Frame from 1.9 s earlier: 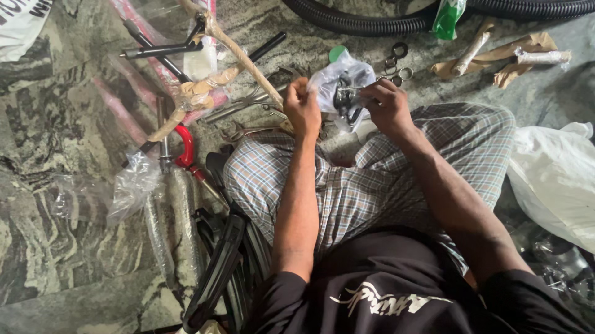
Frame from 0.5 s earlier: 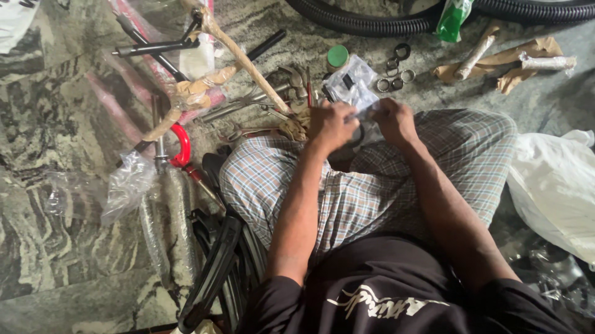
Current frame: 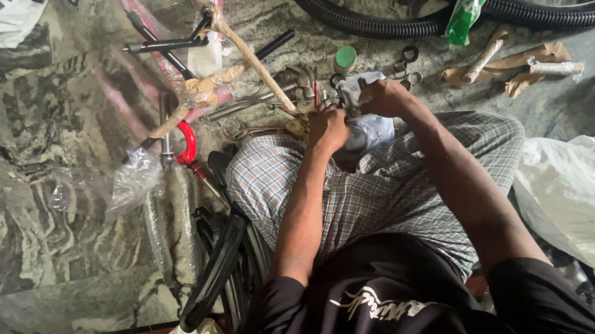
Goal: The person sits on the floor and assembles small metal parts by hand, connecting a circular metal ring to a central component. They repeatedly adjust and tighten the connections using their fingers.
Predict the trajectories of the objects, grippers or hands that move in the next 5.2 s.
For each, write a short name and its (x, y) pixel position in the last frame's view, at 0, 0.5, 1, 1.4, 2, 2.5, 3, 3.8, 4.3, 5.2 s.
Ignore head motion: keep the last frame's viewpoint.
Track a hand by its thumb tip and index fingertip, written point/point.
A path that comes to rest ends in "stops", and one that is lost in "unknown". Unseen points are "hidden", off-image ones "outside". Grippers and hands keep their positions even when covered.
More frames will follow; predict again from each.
translucent white plastic bag of small hardware: (370, 130) (376, 128) (364, 132) (343, 101) (323, 109) (308, 123) (226, 62) (208, 68) (215, 115) (215, 115)
clear plastic packet of black brake levers: (358, 91) (370, 81) (379, 96) (407, 83) (390, 103) (395, 107) (406, 89) (353, 60) (358, 67) (358, 67)
black brake caliper with coiled cable: hidden hidden hidden (364, 91) (364, 111) (346, 110) (346, 110) (346, 110) (371, 101) (311, 71)
crumpled brown rag: (299, 124) (299, 124) (299, 124) (299, 124) (299, 124) (299, 124) (299, 124) (299, 124) (316, 123) (302, 140)
left hand: (345, 127)/(344, 120) (348, 128)/(349, 128) (351, 116)/(350, 99) (329, 82)/(330, 109) (291, 86)/(294, 88) (285, 93)/(285, 90) (223, 88)/(202, 81) (239, 78)/(221, 73) (317, 149)/(317, 139) (297, 87)/(286, 103)
right hand: (358, 113)/(361, 99) (368, 90)/(370, 90) (397, 73)/(398, 77) (445, 67)/(433, 62) (413, 94)/(410, 95) (419, 94)/(419, 94) (443, 80)/(443, 79) (340, 117)/(362, 83) (365, 100)/(367, 94) (312, 92)/(317, 79)

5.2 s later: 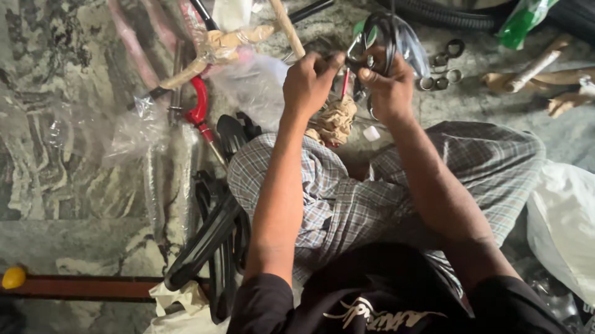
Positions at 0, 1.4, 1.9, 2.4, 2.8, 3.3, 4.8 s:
black brake caliper with coiled cable: (374, 46) (355, 51) (355, 51) (355, 51) (361, 47) (372, 51) (361, 76)
crumpled brown rag: (333, 121) (399, 74) (414, 86) stops
left hand: (343, 57)/(324, 73) (296, 70)/(285, 65) (282, 70)/(266, 60) (313, 47)/(304, 44) (316, 42)/(312, 44) (326, 49)/(320, 51) (355, 90)/(354, 60)
right hand: (361, 69)/(369, 53) (424, 75)/(422, 75) (315, 136)/(306, 129) (325, 135)/(321, 129) (376, 62)/(379, 57) (368, 64)/(369, 66) (394, 106)/(387, 103)

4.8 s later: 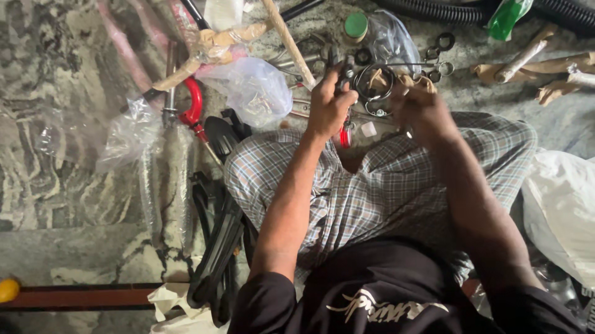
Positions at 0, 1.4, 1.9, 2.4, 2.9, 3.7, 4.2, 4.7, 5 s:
black brake caliper with coiled cable: (357, 78) (370, 90) (376, 87) (383, 94) (372, 96) (358, 86) (357, 81) (362, 86) (364, 88)
left hand: (352, 93)/(349, 63) (365, 112)/(371, 96) (385, 123)/(384, 95) (400, 125)/(397, 105) (385, 119)/(376, 113) (335, 75)/(350, 78) (351, 78)/(359, 81) (354, 81)/(361, 85) (355, 82)/(363, 84)
right hand: (391, 107)/(384, 105) (389, 110)/(387, 115) (391, 127)/(389, 127) (400, 124)/(400, 137) (464, 102)/(458, 84) (360, 87)/(365, 83) (368, 87)/(377, 96) (380, 97)/(386, 97) (375, 107)/(370, 110)

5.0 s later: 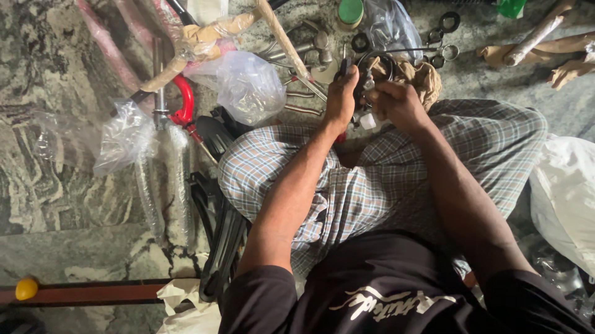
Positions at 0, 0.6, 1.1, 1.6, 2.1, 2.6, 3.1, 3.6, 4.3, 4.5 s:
black brake caliper with coiled cable: (361, 76) (363, 77) (369, 77) (371, 78) (370, 76) (369, 78) (371, 82) (369, 80) (365, 79) (363, 82)
left hand: (352, 69)/(361, 70) (363, 73)/(366, 87) (364, 70)/(369, 76) (362, 72)/(370, 81) (370, 86)/(376, 84) (363, 93)/(373, 84) (361, 79)/(368, 74) (358, 72)/(367, 79) (355, 64)/(374, 79) (352, 66)/(371, 82)
right hand: (374, 95)/(369, 98) (407, 67)/(400, 68) (375, 90)/(383, 98) (381, 88)/(392, 96) (379, 90)/(384, 96) (375, 92)/(391, 93) (386, 85)/(388, 69) (375, 95)/(379, 80) (390, 94)/(382, 90) (391, 81)/(391, 85)

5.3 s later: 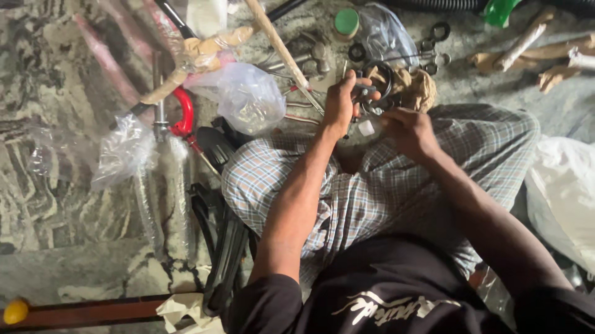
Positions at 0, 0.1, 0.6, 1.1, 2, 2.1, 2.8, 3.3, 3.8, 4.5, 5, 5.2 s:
left hand: (350, 71)/(369, 83) (348, 71)/(369, 82) (343, 67)/(364, 80) (343, 67)/(363, 81) (337, 66)/(355, 76) (337, 67)/(354, 73) (345, 72)/(359, 81) (345, 78)/(356, 85) (358, 85)/(367, 80) (356, 88)/(358, 94) (355, 88)/(354, 95) (352, 86)/(361, 87)
right hand: (384, 118)/(382, 113) (395, 113)/(388, 105) (386, 77)/(382, 73) (378, 69)/(386, 75) (374, 86)/(374, 87) (370, 88)/(373, 85) (374, 88)/(379, 84) (373, 110)/(379, 106) (406, 100)/(401, 76) (392, 99)/(381, 97) (393, 102)/(388, 104) (381, 94)/(377, 90)

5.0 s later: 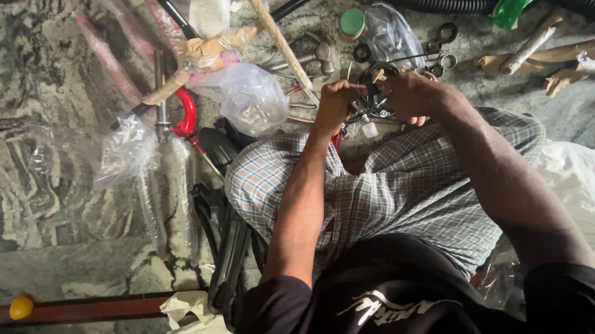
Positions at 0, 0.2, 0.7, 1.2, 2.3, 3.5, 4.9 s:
left hand: (359, 91)/(358, 97) (356, 88)/(365, 89) (353, 96)/(360, 91) (361, 89)/(359, 92) (376, 94)/(372, 96) (374, 101)/(366, 101) (369, 96)/(364, 96)
right hand: (398, 105)/(393, 107) (386, 97)/(382, 93) (377, 99)/(378, 77) (401, 93)/(393, 83) (391, 96)/(384, 92) (383, 100)/(376, 96) (385, 107)/(384, 107)

